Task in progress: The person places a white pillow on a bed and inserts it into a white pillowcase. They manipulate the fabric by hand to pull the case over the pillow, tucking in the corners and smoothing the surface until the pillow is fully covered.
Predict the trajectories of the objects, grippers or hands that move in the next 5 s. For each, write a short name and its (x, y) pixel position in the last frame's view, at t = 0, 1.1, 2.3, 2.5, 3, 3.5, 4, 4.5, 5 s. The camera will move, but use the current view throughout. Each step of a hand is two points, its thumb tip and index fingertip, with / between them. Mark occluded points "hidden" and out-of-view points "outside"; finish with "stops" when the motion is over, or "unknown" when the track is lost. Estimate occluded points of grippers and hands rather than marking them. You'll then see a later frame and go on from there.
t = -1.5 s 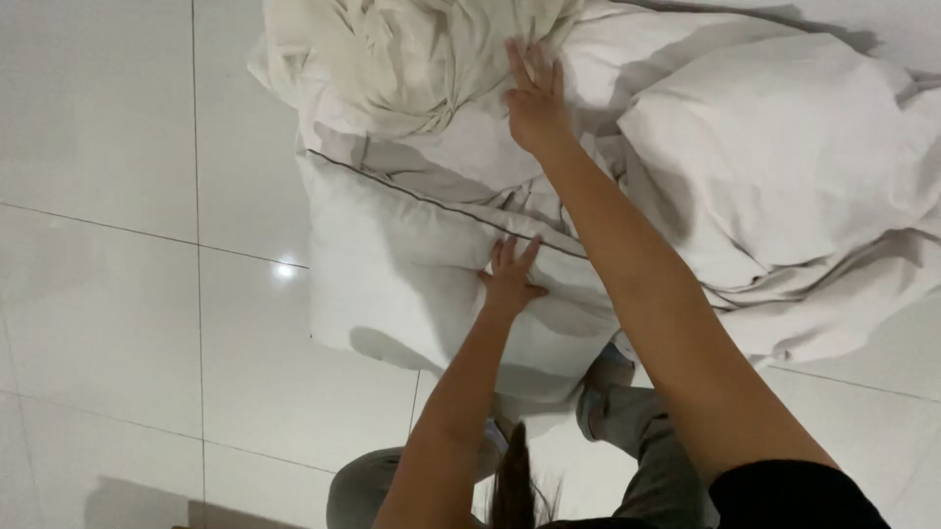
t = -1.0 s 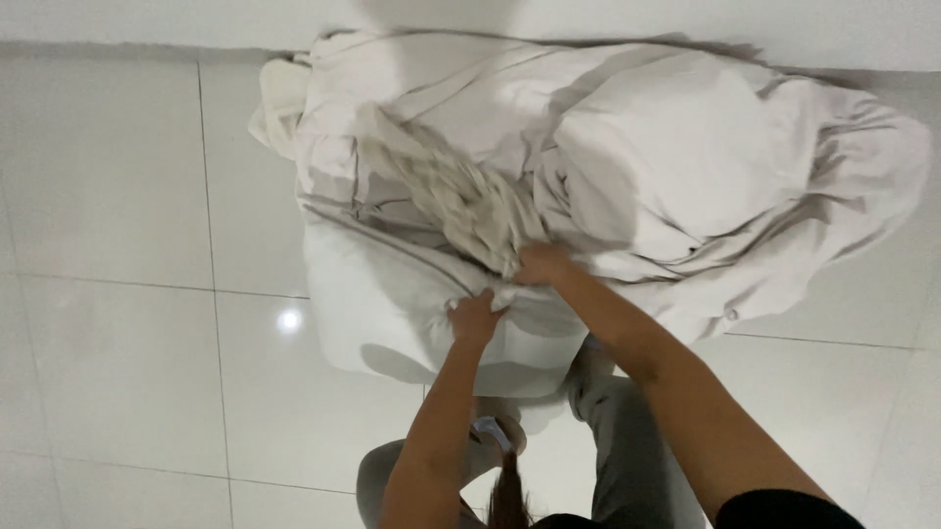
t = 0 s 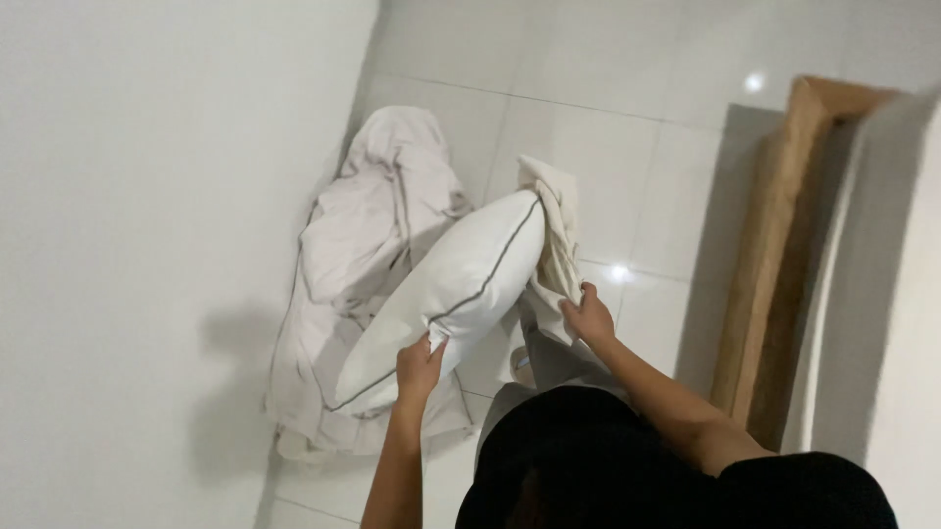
white pillow with dark piping: (448, 297) (708, 516) (669, 302) (668, 315) stops
off-white pillowcase: (556, 242) (835, 469) (648, 249) (634, 239) (627, 256) (623, 292) (635, 300) (630, 295) (594, 302)
left hand: (448, 341)/(438, 334) (504, 377)/(498, 341) (657, 334)/(643, 334) (631, 321)/(626, 318) (613, 312)/(615, 308) (598, 312)/(594, 290) (521, 318)/(525, 297) (582, 303)/(603, 266) (536, 323)/(555, 278)
right hand: (565, 306)/(586, 290) (776, 431)/(737, 428) (731, 386)/(699, 359) (691, 281)/(696, 273) (675, 306)/(669, 304) (676, 265)/(678, 248) (696, 208)/(687, 208) (652, 219)/(632, 180) (627, 326)/(615, 268)

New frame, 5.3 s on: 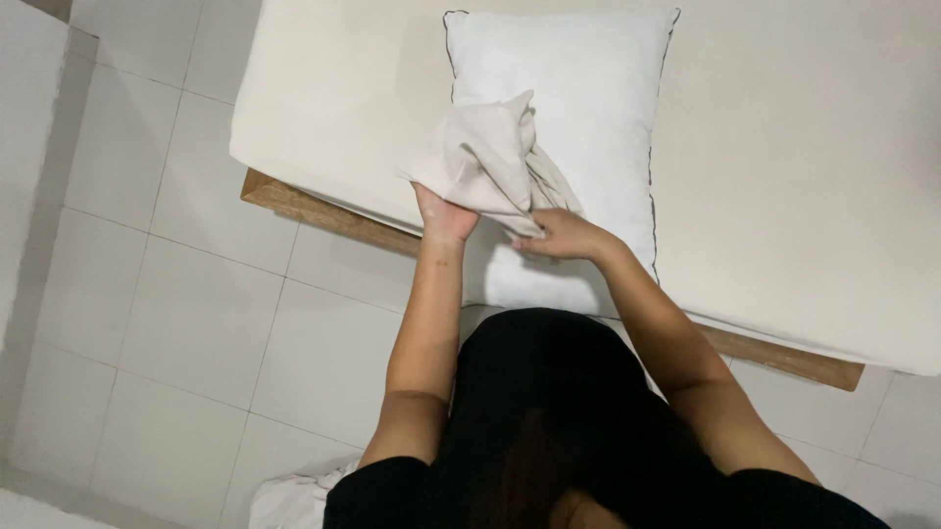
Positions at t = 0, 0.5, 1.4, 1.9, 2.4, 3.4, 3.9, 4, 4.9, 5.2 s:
off-white pillowcase: (497, 165) (523, 170) (527, 174) (508, 187) (353, 83) (577, 177) (576, 169) (575, 166) (592, 146) (589, 155)
left hand: (409, 154)/(453, 127) (465, 164)/(480, 153) (523, 196)/(533, 191) (511, 284)/(501, 281) (307, 154)/(310, 181) (497, 257)/(495, 259) (504, 214)/(493, 205) (508, 214)/(500, 209) (560, 257)/(573, 232) (514, 176)/(539, 186)
right hand: (520, 227)/(519, 215) (568, 108)/(558, 105) (577, 311)/(567, 300) (554, 163)/(587, 136) (513, 37)/(501, 41) (712, 283)/(693, 274) (533, 215)/(539, 191) (515, 206)/(528, 180) (554, 187)/(560, 174) (538, 227)/(537, 229)

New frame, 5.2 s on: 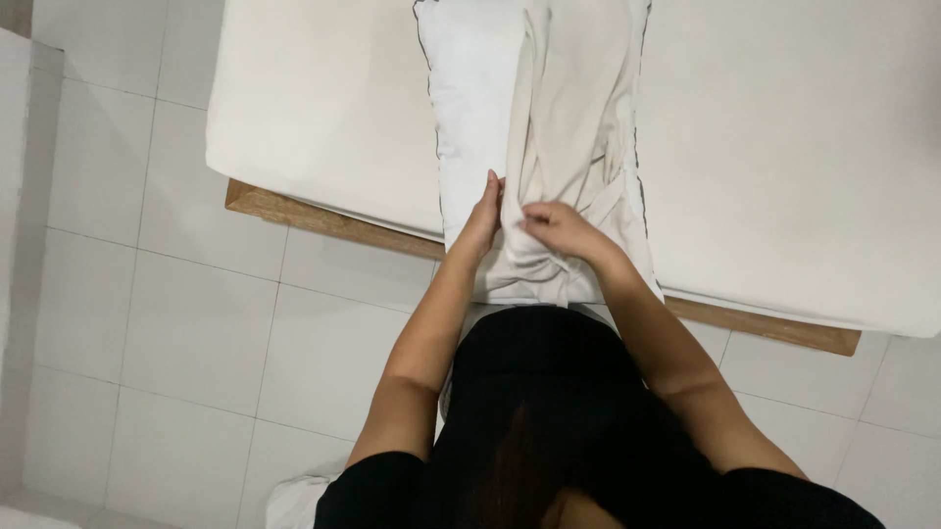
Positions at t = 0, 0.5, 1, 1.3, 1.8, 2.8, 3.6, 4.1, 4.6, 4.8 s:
off-white pillowcase: (568, 147) (571, 161) (605, 150) (562, 179) (569, 173) (711, 60) (575, 161) (580, 165) (573, 126) (574, 127)
left hand: (491, 174)/(518, 181) (553, 242)/(572, 223) (524, 204)/(531, 205) (493, 184)/(499, 181) (508, 178)/(526, 182) (501, 199)/(508, 194) (531, 219)/(512, 194) (500, 181)/(506, 184) (505, 192)/(497, 177) (513, 197)/(498, 175)
right hand: (521, 227)/(520, 228) (552, 157)/(576, 137) (689, 103)/(685, 72) (579, 180)/(586, 167) (537, 220)/(533, 213) (596, 109)/(597, 98) (577, 281)/(577, 282) (653, 95)/(653, 99) (540, 189)/(542, 157) (544, 178)/(538, 163)

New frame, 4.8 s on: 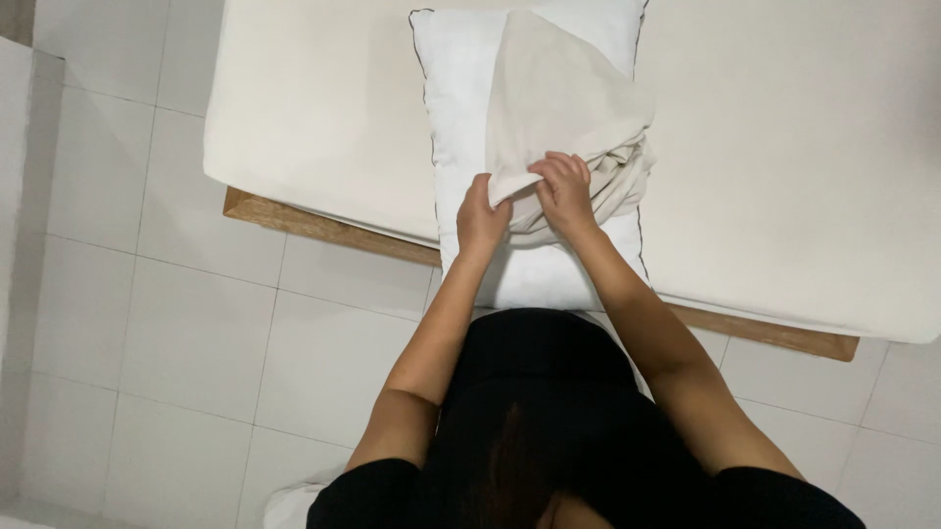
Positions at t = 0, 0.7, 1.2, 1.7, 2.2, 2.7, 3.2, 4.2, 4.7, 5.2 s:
off-white pillowcase: (568, 132) (553, 167) (542, 167) (533, 166) (535, 169) (540, 174) (554, 174) (547, 199) (534, 194) (538, 184)
left hand: (509, 201)/(494, 180) (522, 189)/(510, 162) (502, 160)/(503, 142) (483, 161)/(492, 132) (496, 156)/(502, 136) (499, 159)/(511, 151) (524, 170)/(548, 163) (486, 164)/(493, 160) (500, 178)/(501, 186) (468, 132)/(485, 112)
right hand: (539, 182)/(533, 168) (584, 138)/(584, 132) (575, 129)/(579, 126) (552, 181)/(555, 141) (561, 176)/(556, 148) (567, 170)/(559, 150) (582, 119)/(593, 100) (515, 259)/(511, 260) (561, 147)/(554, 145) (571, 161)/(569, 161)

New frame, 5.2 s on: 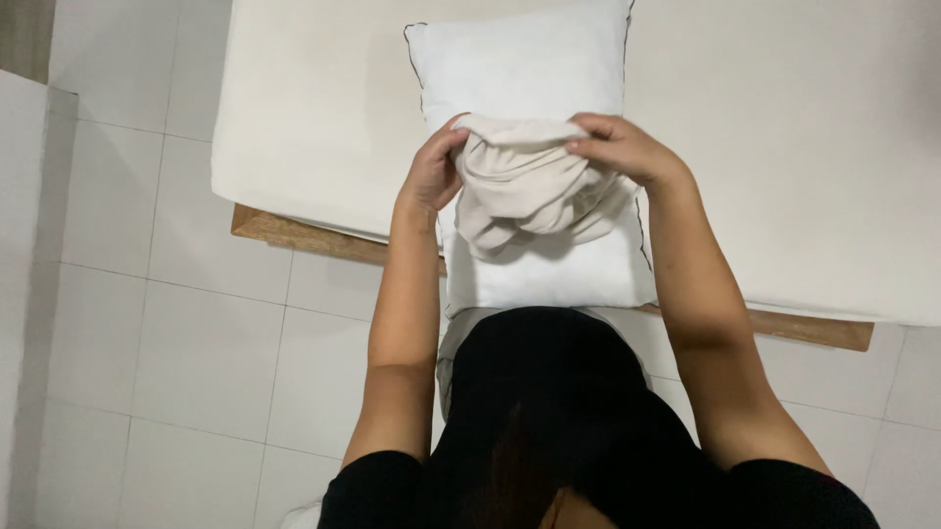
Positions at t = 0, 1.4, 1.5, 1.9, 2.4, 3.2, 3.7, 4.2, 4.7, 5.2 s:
off-white pillowcase: (535, 182) (538, 166) (546, 163) (540, 167) (543, 177) (538, 170) (529, 183) (531, 132) (527, 170) outside
left hand: (462, 134)/(479, 114) (495, 136)/(507, 129) (516, 161)/(522, 133) (515, 147)/(526, 134) (521, 151)/(533, 141) (453, 125)/(507, 119) (473, 151)/(500, 151) (550, 216)/(515, 186) (433, 151)/(431, 146) (272, 37)/outside
right hand: (567, 157)/(565, 158) (587, 163)/(582, 157) (592, 150)/(577, 142) (567, 179)/(559, 162) (566, 194)/(562, 180) (627, 80)/(635, 72) (556, 143)/(564, 129) (694, 30)/(688, 40) (682, 103)/(674, 103) outside

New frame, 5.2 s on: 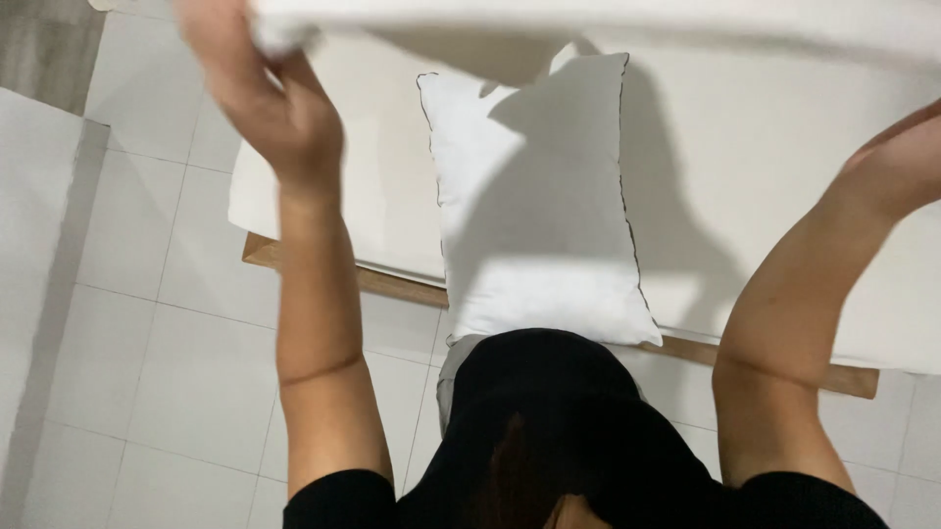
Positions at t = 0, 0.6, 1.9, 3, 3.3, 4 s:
off-white pillowcase: (537, 26) (557, 177) (516, 120) (569, 138) (572, 143) (615, 108)
left hand: (328, 88)/(346, 52) (474, 260)/(454, 239) (370, 176)/(344, 154) (470, 187)/(463, 184) (486, 217)/(482, 213) (406, 101)/(416, 80)
right hand: (869, 39)/(864, 49) (638, 269)/(650, 265) (852, 108)/(845, 77) (651, 193)/(656, 187) (619, 213)/(628, 207) (737, 152)/(745, 110)

